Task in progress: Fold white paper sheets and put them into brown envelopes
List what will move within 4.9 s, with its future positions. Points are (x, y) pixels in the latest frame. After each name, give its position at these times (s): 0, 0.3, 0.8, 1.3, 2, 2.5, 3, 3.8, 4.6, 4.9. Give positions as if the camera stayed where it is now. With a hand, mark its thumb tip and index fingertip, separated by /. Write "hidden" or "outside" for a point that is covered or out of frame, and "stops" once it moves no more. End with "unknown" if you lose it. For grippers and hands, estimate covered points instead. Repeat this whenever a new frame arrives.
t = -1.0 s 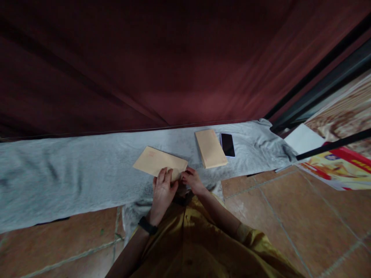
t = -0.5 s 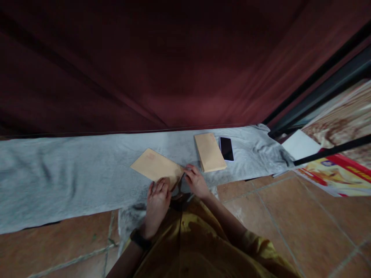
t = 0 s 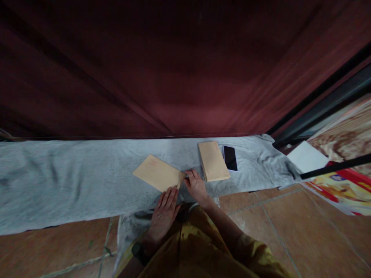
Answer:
brown envelope: (159, 174) (159, 173) (161, 172) (175, 164) (175, 165) (175, 166) (176, 155) (175, 168) stops
left hand: (178, 204)/(180, 191) (170, 205)/(179, 193) (168, 203)/(178, 193) (177, 197)/(183, 186) (174, 200)/(173, 187) (172, 185)/(166, 172) (178, 175)/(173, 169) (170, 186)/(166, 183) (167, 186)/(165, 184) (166, 186)/(166, 185)
right hand: (187, 180)/(184, 173) (178, 194)/(173, 186) (184, 179)/(181, 177) (185, 178)/(188, 182) (184, 196)/(182, 183) (182, 192)/(182, 182) unknown

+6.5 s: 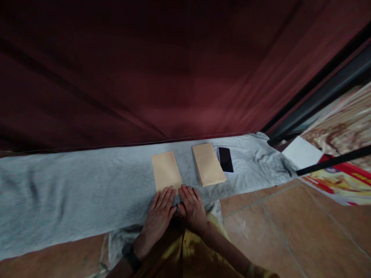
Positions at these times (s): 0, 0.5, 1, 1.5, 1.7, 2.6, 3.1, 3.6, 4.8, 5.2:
brown envelope: (166, 171) (166, 175) (166, 165) (196, 157) (200, 156) (207, 162) stops
smartphone in lavender case: (225, 160) (225, 160) (225, 160) (225, 160) (225, 160) (225, 158) (226, 159) (238, 162) (175, 202) (176, 205)
left hand: (173, 206)/(175, 192) (161, 197)/(157, 190) (174, 194)/(171, 191) (206, 186)/(199, 179) (209, 183)/(202, 177) (207, 176)/(202, 171) (208, 180)/(209, 170) (209, 190)/(218, 182) (167, 203)/(175, 204) (168, 204)/(177, 203)
right hand: (180, 205)/(179, 190) (183, 188)/(181, 182) (187, 183)/(188, 181) (219, 178)/(216, 181) (225, 173)/(221, 180) (235, 167)/(232, 167) (232, 162)/(234, 167) (248, 167)/(249, 170) (183, 193)/(181, 195) (184, 193)/(183, 198)

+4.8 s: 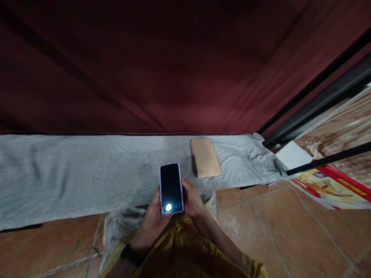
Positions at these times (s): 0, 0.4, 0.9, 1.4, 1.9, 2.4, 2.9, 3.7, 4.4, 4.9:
smartphone in lavender case: (171, 188) (172, 190) (165, 183) stops
left hand: (164, 188)/(172, 189) (165, 188)/(173, 188) (160, 182)/(170, 180) (156, 184)/(169, 183) (158, 184)/(170, 182) (158, 183)/(169, 181) (159, 183)/(171, 180) stops
right hand: (180, 179)/(178, 181) (181, 179)/(179, 184) (181, 184)/(177, 183) (174, 196)/(175, 187) stops

